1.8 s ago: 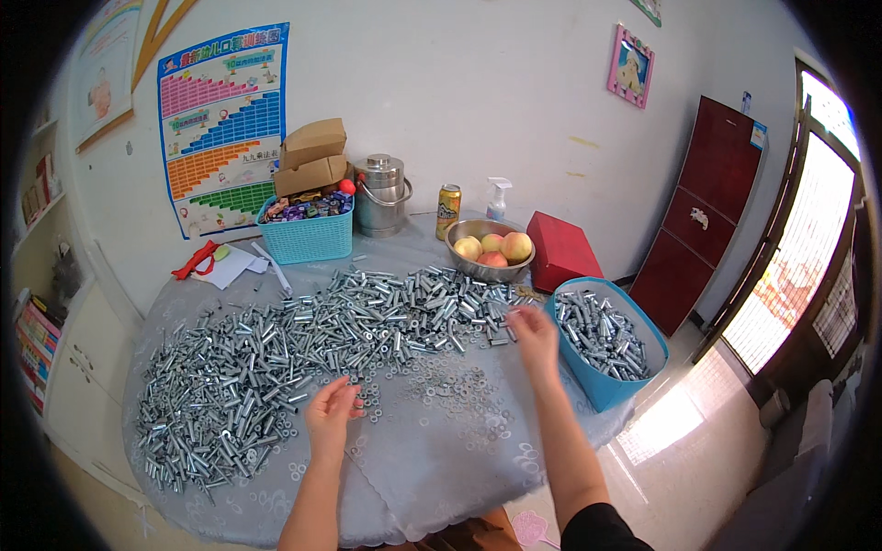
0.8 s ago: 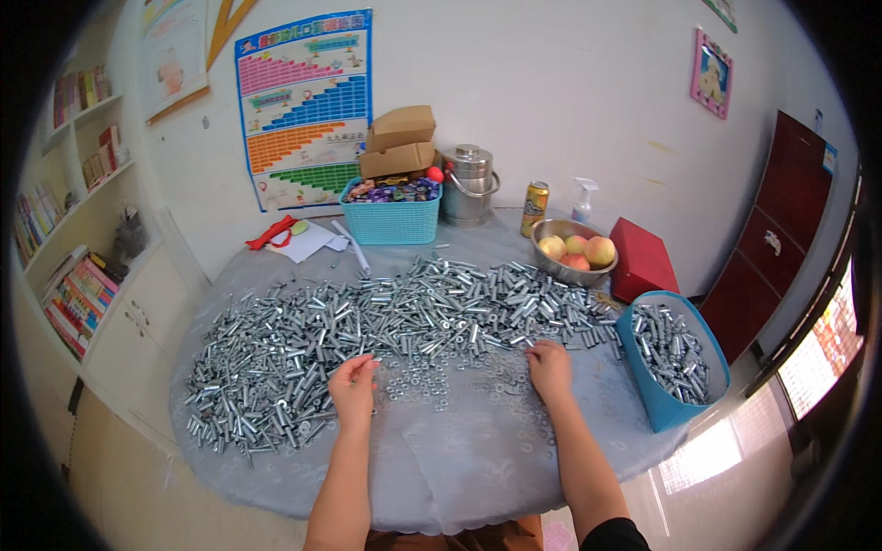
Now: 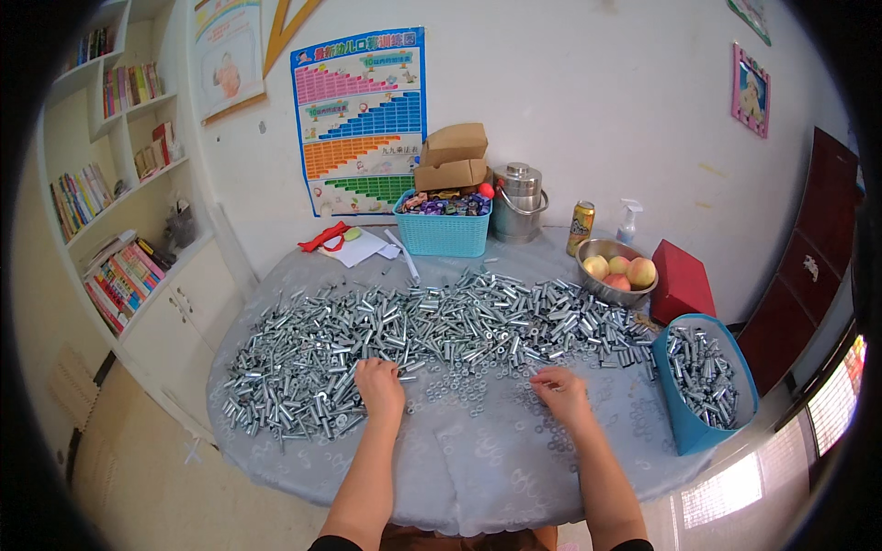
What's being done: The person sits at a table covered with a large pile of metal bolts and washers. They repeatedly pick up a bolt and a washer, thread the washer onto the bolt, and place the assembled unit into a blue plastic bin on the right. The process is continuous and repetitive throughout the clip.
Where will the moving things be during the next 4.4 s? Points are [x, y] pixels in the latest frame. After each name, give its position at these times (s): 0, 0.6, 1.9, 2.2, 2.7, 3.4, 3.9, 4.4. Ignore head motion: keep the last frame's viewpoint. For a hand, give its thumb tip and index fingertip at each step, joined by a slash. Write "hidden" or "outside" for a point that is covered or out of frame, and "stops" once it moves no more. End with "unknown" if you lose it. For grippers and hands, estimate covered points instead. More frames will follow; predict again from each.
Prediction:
silver expansion bolt: hidden [469, 401] [483, 408] [489, 401] [461, 374] [465, 378] [471, 382] [488, 391]
silver metal sleeve: [533, 375] [511, 388] hidden [495, 400] [464, 373] [468, 376] [473, 380] [488, 391]
left hand: [394, 373]/[394, 365] [461, 381]/[469, 387] [484, 400]/[494, 403] [484, 401]/[490, 397] [452, 379]/[457, 376] [456, 382]/[463, 379] [462, 385]/[467, 380] [474, 395]/[479, 392]
right hand: [536, 387]/[536, 380] [515, 395]/[513, 384] [488, 419]/[486, 407] [508, 396]/[500, 391] [526, 413]/[524, 405] [515, 427]/[515, 417] [491, 420]/[493, 410] [507, 390]/[510, 383]

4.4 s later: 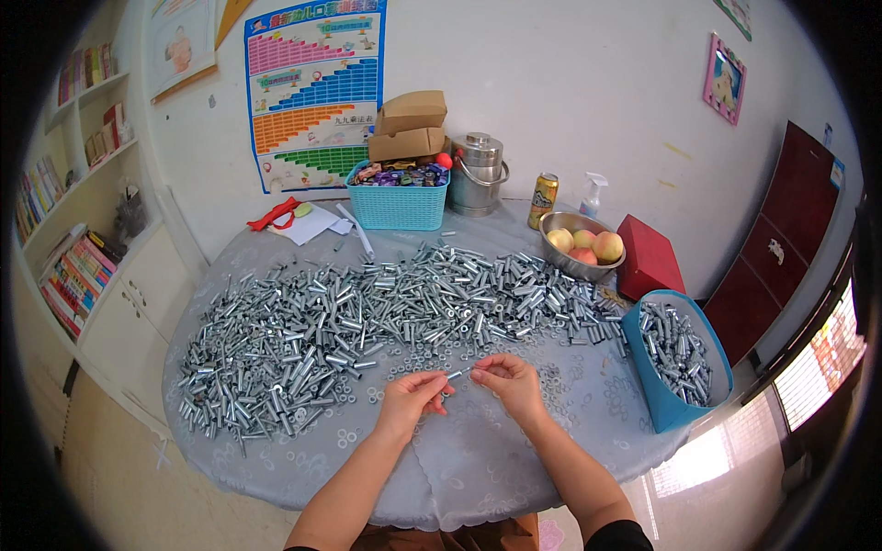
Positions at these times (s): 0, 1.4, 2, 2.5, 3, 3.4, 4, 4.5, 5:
silver expansion bolt: [455, 375] [458, 375] [461, 378] [456, 375] [446, 368] [458, 377] [467, 388] [457, 375] [463, 378]
silver metal sleeve: [455, 375] [458, 375] [461, 378] [456, 375] [446, 368] [458, 377] [467, 388] [457, 375] [463, 378]
small metal nut: hidden hidden hidden hidden hidden [499, 363] [482, 385] [472, 371] [475, 376]
right hand: [476, 373]/[478, 364] [478, 376]/[476, 365] [477, 377]/[476, 369] [495, 364]/[493, 354] [521, 376]/[525, 369] [503, 368]/[503, 361] [486, 381]/[486, 382] [496, 367]/[482, 376] [496, 369]/[479, 368]

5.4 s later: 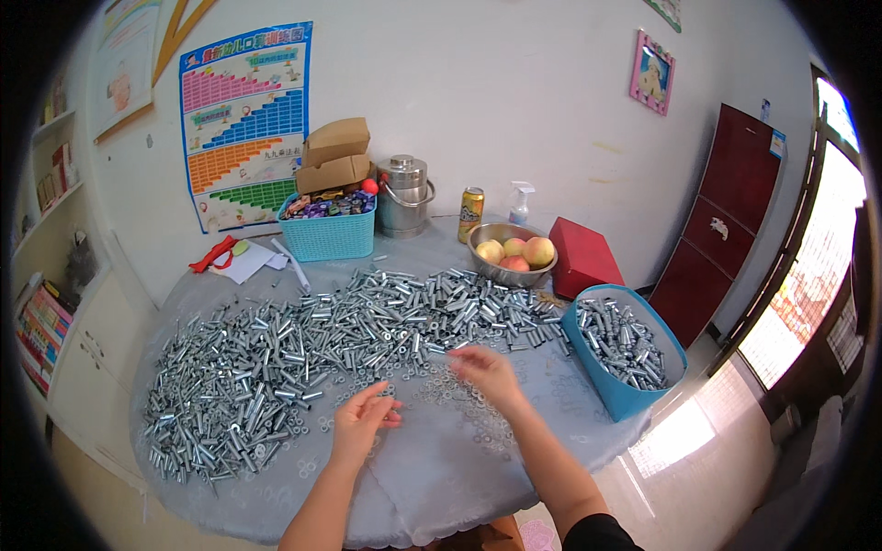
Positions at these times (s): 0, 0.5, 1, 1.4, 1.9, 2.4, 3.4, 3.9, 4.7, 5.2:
silver expansion bolt: [453, 357] [603, 308] hidden hidden hidden hidden hidden hidden hidden hidden
silver metal sleeve: [453, 357] [603, 308] hidden hidden hidden hidden hidden hidden hidden hidden
silver metal sleeve: hidden hidden hidden hidden [448, 357] [439, 371] [421, 447] [413, 429] [416, 399] [403, 396]
left hand: [387, 400]/[388, 386] [361, 389]/[367, 381] [344, 386]/[349, 378] [354, 387]/[359, 381] [363, 391]/[370, 386] [377, 396]/[381, 391] [381, 397]/[385, 396] [379, 396]/[382, 395] [394, 404]/[398, 397] [390, 403]/[393, 395]
right hand: [458, 364]/[455, 354] [602, 312]/[606, 302] [466, 351]/[460, 342] [459, 356]/[458, 351] [444, 364]/[450, 354] [437, 379]/[439, 370] [433, 446]/[426, 423] [421, 436]/[416, 422] [421, 404]/[420, 393] [440, 386]/[439, 378]

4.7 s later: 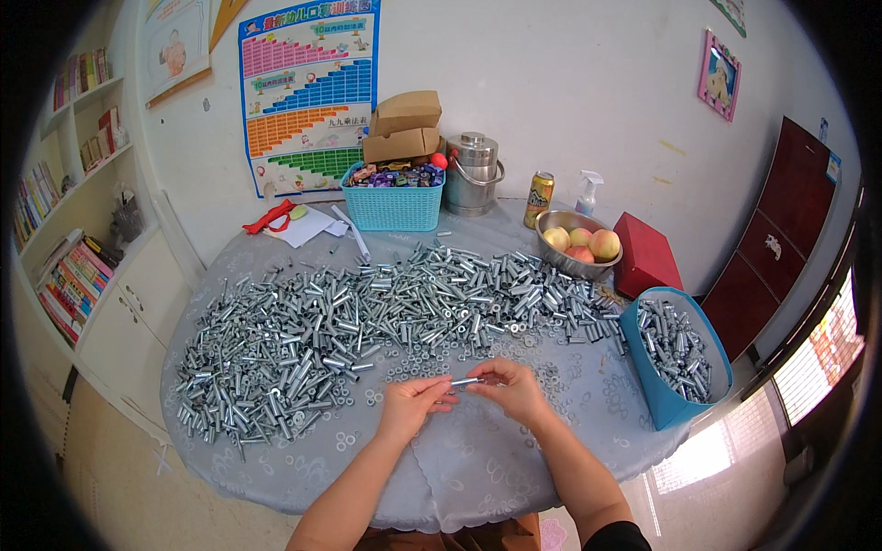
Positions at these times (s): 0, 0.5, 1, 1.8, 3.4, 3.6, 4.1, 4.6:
silver expansion bolt: [459, 383] [454, 378] [451, 375] [454, 378] [442, 383] [440, 372] [452, 378] [443, 369]
silver metal sleeve: [467, 382] [455, 377] [451, 375] [454, 378] hidden [440, 372] [452, 378] [443, 369]
left hand: [445, 384]/[449, 377] [441, 383]/[445, 375] [436, 380]/[440, 373] [436, 380]/[443, 379] [419, 371]/[427, 370] [421, 371]/[430, 370] [435, 380]/[441, 377] [427, 372]/[433, 370]
right hand: [473, 387]/[472, 375] [495, 371]/[495, 362] [506, 381]/[508, 372] [470, 381]/[465, 371] [447, 405]/[442, 391] [466, 379]/[467, 368] [473, 375]/[473, 371] [484, 386]/[467, 373]

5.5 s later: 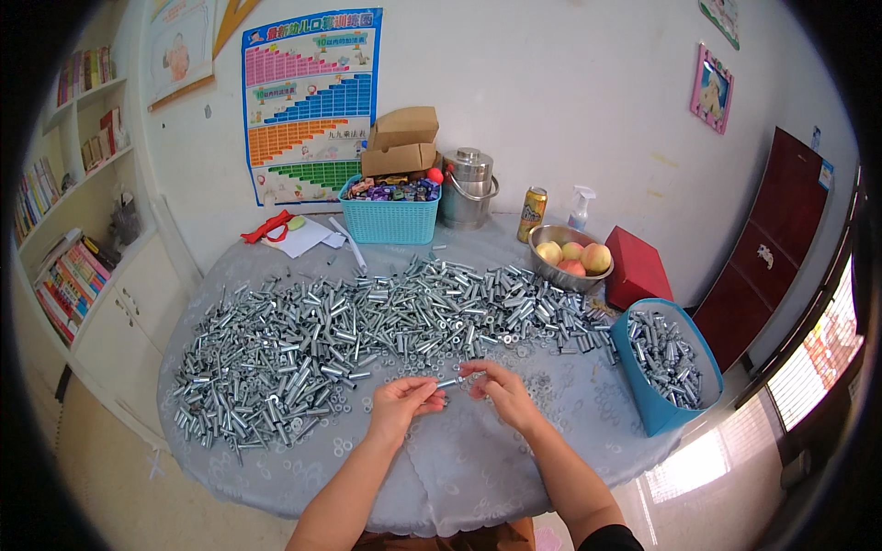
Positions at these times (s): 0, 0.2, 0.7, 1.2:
silver expansion bolt: [448, 383] [453, 383] [598, 318] [610, 314]
silver metal sleeve: [448, 383] [453, 383] [598, 318] [610, 314]
left hand: [431, 384]/[435, 381] [435, 385]/[439, 380] [407, 369]/[411, 364] [381, 362]/[386, 357]
right hand: [481, 383]/[466, 382] [476, 376]/[465, 378] [596, 322]/[597, 316] [617, 334]/[617, 321]

